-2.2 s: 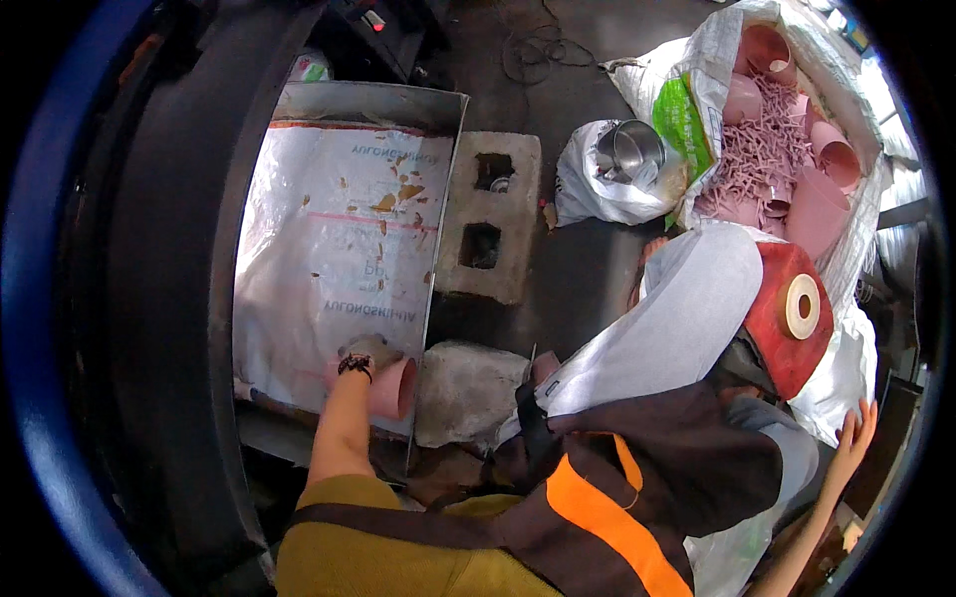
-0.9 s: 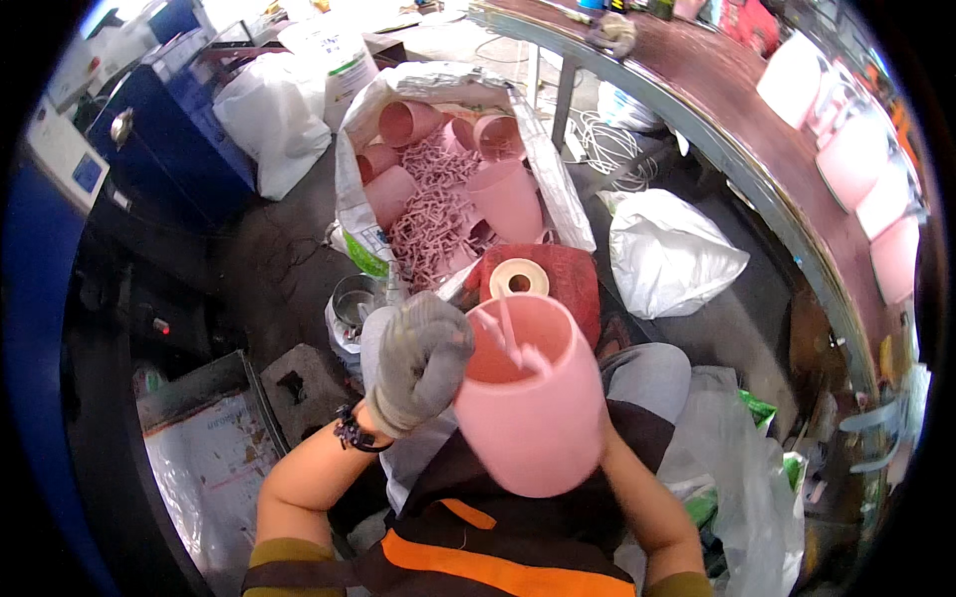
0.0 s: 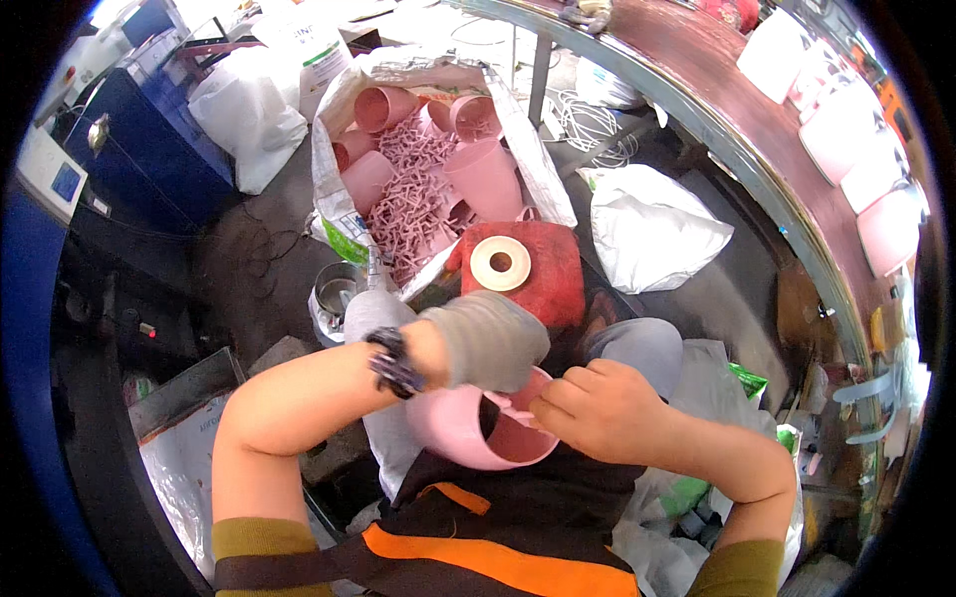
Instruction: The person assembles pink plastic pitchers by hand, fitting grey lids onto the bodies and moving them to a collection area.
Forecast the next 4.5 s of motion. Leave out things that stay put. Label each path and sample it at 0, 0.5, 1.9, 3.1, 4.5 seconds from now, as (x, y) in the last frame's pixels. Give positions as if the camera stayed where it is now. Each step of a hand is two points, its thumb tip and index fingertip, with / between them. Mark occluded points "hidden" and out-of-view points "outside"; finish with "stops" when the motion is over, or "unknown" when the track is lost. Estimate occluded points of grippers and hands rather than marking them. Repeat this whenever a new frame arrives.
pink plastic pitcher body: (475, 421) (488, 443) (574, 455) (553, 452) (545, 465)
grey pitcher lid with handle: hidden hidden (705, 472) (594, 344) (587, 385)
left hand: (516, 387)/(512, 369) (491, 366)/(490, 350) (617, 402)/(635, 394) (556, 332)/(586, 342) (556, 372)/(584, 378)
right hand: (554, 423)/(551, 413) (571, 229)/(583, 197) (734, 442)/(714, 449) (655, 352)/(642, 338) (637, 394)/(632, 378)

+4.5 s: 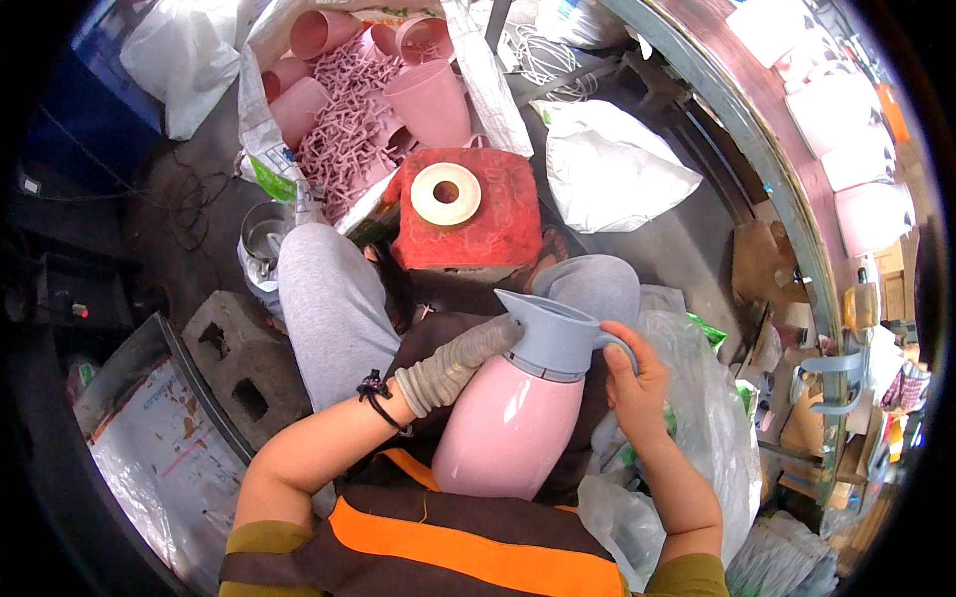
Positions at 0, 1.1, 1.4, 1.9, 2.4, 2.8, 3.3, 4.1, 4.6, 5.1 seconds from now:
pink plastic pitcher body: (508, 430) (507, 423) (517, 403) (481, 228) (494, 243) (495, 365) (490, 365) (497, 401) (505, 406) (508, 421)
grey pitcher lid with handle: (553, 337) (554, 334) (560, 302) (510, 142) (557, 203) (533, 237) (556, 242) (528, 274) (529, 303) (534, 311)
cream-colored thick roll with center hole: (445, 194) (451, 188) (430, 172) (383, 188) (451, 159) (438, 168) stops
left hand: (519, 324)/(548, 328) (471, 226)/(460, 168) (456, 195)/(423, 145) (407, 181)/(372, 154) (477, 187)/(469, 149) (488, 277)/(510, 250) (482, 284)/(508, 275) (485, 306)/(508, 293) (471, 294)/(513, 280) (491, 306)/(522, 291)
right hand: (610, 349)/(602, 330) (578, 394)/(602, 336) (594, 357)/(619, 294) (548, 196)/(572, 145) (581, 255)/(608, 209) (576, 292)/(578, 257) (616, 265)/(603, 263) (593, 282)/(574, 280) (599, 296)/(581, 288) (593, 313)/(581, 299)

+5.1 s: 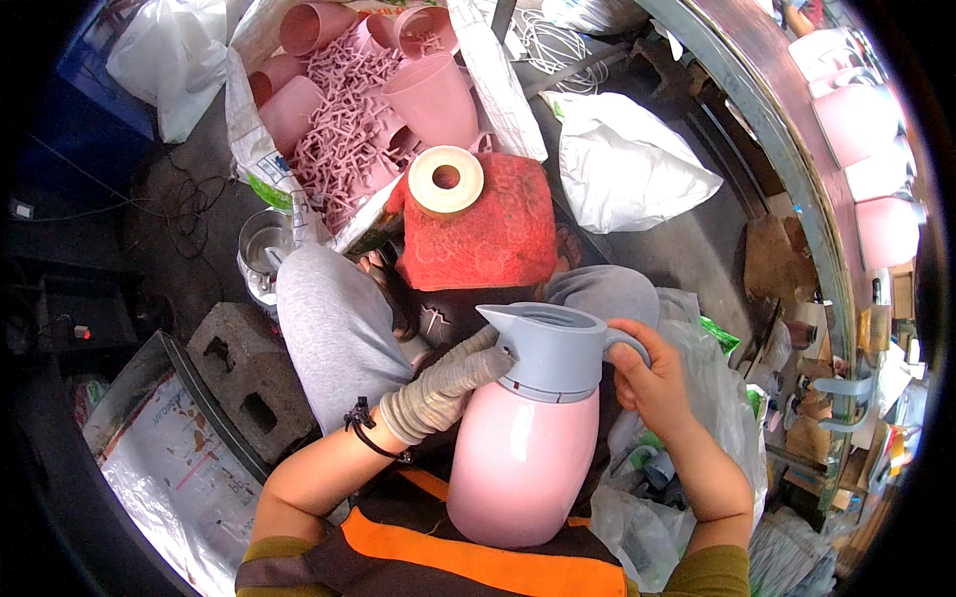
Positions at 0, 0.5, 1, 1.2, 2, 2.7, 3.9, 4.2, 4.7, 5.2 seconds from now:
pink plastic pitcher body: (523, 463) (525, 463) (525, 470) (521, 476) (535, 463) (550, 435) (539, 431) (535, 439) (536, 448) (537, 434)
grey pitcher lid with handle: (551, 348) (558, 347) (560, 357) (554, 372) (581, 387) (585, 387) (569, 377) stops
left hand: (507, 353)/(539, 323) (509, 348)/(544, 328) (528, 370)/(546, 331) (541, 393)/(554, 346) (556, 398)/(574, 350) (551, 336)/(575, 342) (534, 322)/(556, 332) (540, 329)/(558, 339) (551, 339)/(567, 351) (556, 349)/(567, 352)
right hand: (614, 349)/(601, 330) (618, 341)/(603, 334) (612, 355)/(602, 340) (604, 372)/(597, 358) (593, 430)/(587, 351) (588, 423)/(581, 345) (585, 415)/(573, 335) (586, 418)/(576, 339) (595, 414)/(596, 341) (618, 381)/(587, 377)

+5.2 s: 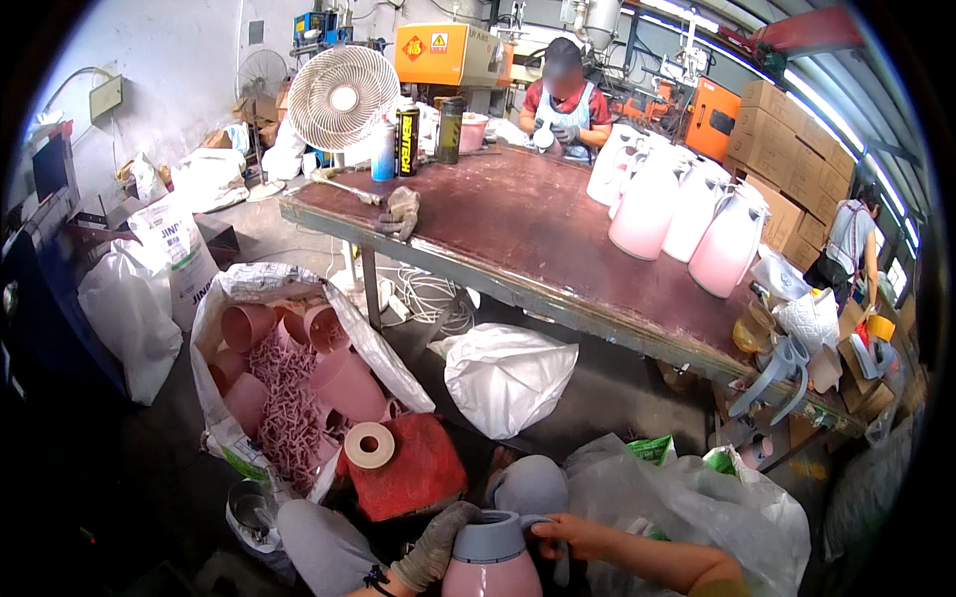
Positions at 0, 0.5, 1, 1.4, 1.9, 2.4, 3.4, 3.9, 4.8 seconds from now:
pink plastic pitcher body: (491, 579) (493, 585) (496, 593) (498, 585) (522, 572) (510, 518) (404, 449) (414, 454) (414, 454)
grey pitcher lid with handle: (488, 536) (490, 539) (495, 540) (499, 529) (538, 510) (548, 437) (396, 406) stops
cream-colored thick roll with center hole: (369, 445) (369, 445) (369, 445) (369, 445) (369, 439) (379, 441) (314, 468) (311, 466) (333, 473)
left hand: (470, 521)/(483, 521) (473, 522)/(486, 526) (472, 519)/(492, 523) (418, 485)/(411, 468) (407, 469)/(383, 429) (401, 455)/(377, 421) (326, 463)/(301, 444) (320, 457)/(303, 438) (328, 455)/(321, 442)
right hand: (534, 524)/(518, 533) (538, 520)/(516, 536) (539, 525)/(527, 545) (547, 513)/(534, 534) (583, 503)/(562, 518) (598, 444)/(571, 461) (429, 424)/(431, 400) (468, 435)/(479, 393) (487, 479)/(491, 454)

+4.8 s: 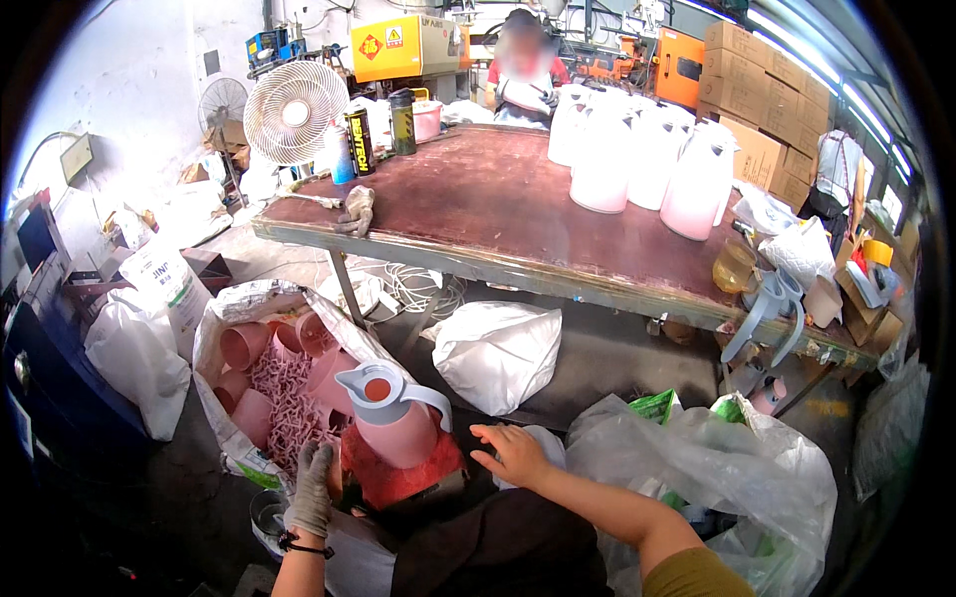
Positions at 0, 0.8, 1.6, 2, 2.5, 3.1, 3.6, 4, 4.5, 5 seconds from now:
pink plastic pitcher body: (397, 433) (397, 433) (397, 433) (397, 433) (397, 433) (397, 433) (388, 440) (408, 439) (442, 534) (449, 550)
grey pitcher lid with handle: (379, 393) (379, 393) (379, 393) (379, 393) (379, 393) (379, 393) (409, 402) (436, 399) (458, 451) (461, 450)
cream-colored thick roll with center hole: (332, 469) (337, 468) (324, 464) (265, 296) (405, 363) (386, 365) (317, 339) (349, 423) stops
left hand: (322, 451)/(318, 441) (316, 450)/(330, 440) (303, 441)/(320, 440) (278, 302)/(277, 265) (430, 373)/(409, 329) (420, 361)/(399, 345) (347, 342)/(323, 323) (382, 428)/(364, 408) (430, 504)/(427, 466) (443, 515)/(451, 499)
right hand: (474, 457)/(476, 431) (484, 469)/(486, 437) (485, 463)/(486, 451) (478, 466)/(477, 458) (495, 453)/(492, 445) (475, 451)/(484, 418) (455, 418)/(458, 408) (472, 414)/(471, 408) (512, 481)/(503, 474) (538, 445)/(524, 436)

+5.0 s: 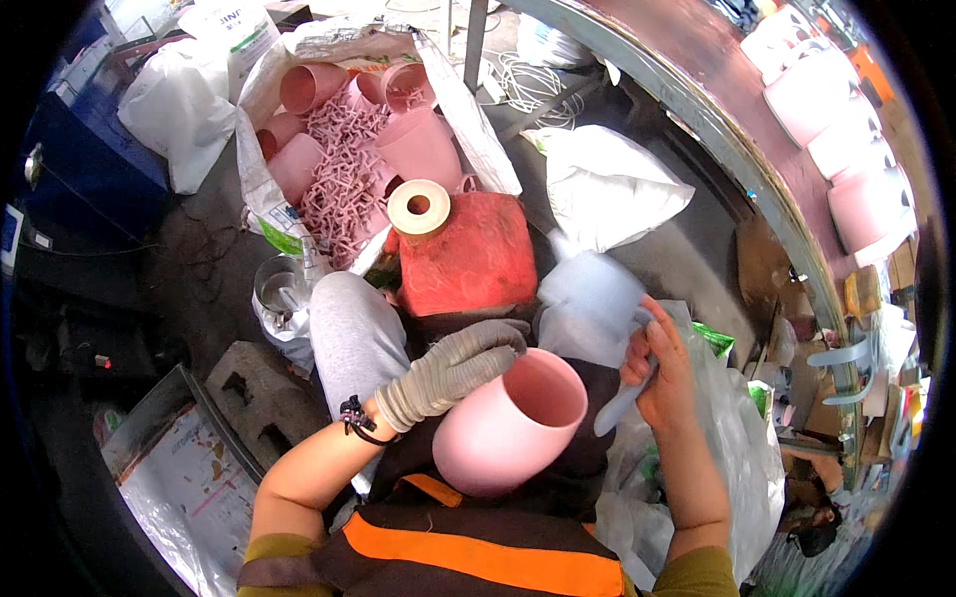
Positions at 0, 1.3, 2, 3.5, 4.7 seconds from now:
pink plastic pitcher body: (508, 424) (474, 405) (472, 404) (475, 449) (472, 453)
grey pitcher lid with handle: (592, 296) (502, 314) (503, 313) (510, 364) (492, 369)
left hand: (507, 364)/(521, 344) (454, 313)/(498, 308) (457, 308)/(499, 309) (485, 365)/(514, 343) (486, 392)/(507, 355)
right hand: (653, 329)/(637, 307) (563, 314)/(555, 304) (564, 312)/(556, 302) (576, 362)/(572, 343) (555, 365)/(553, 343)

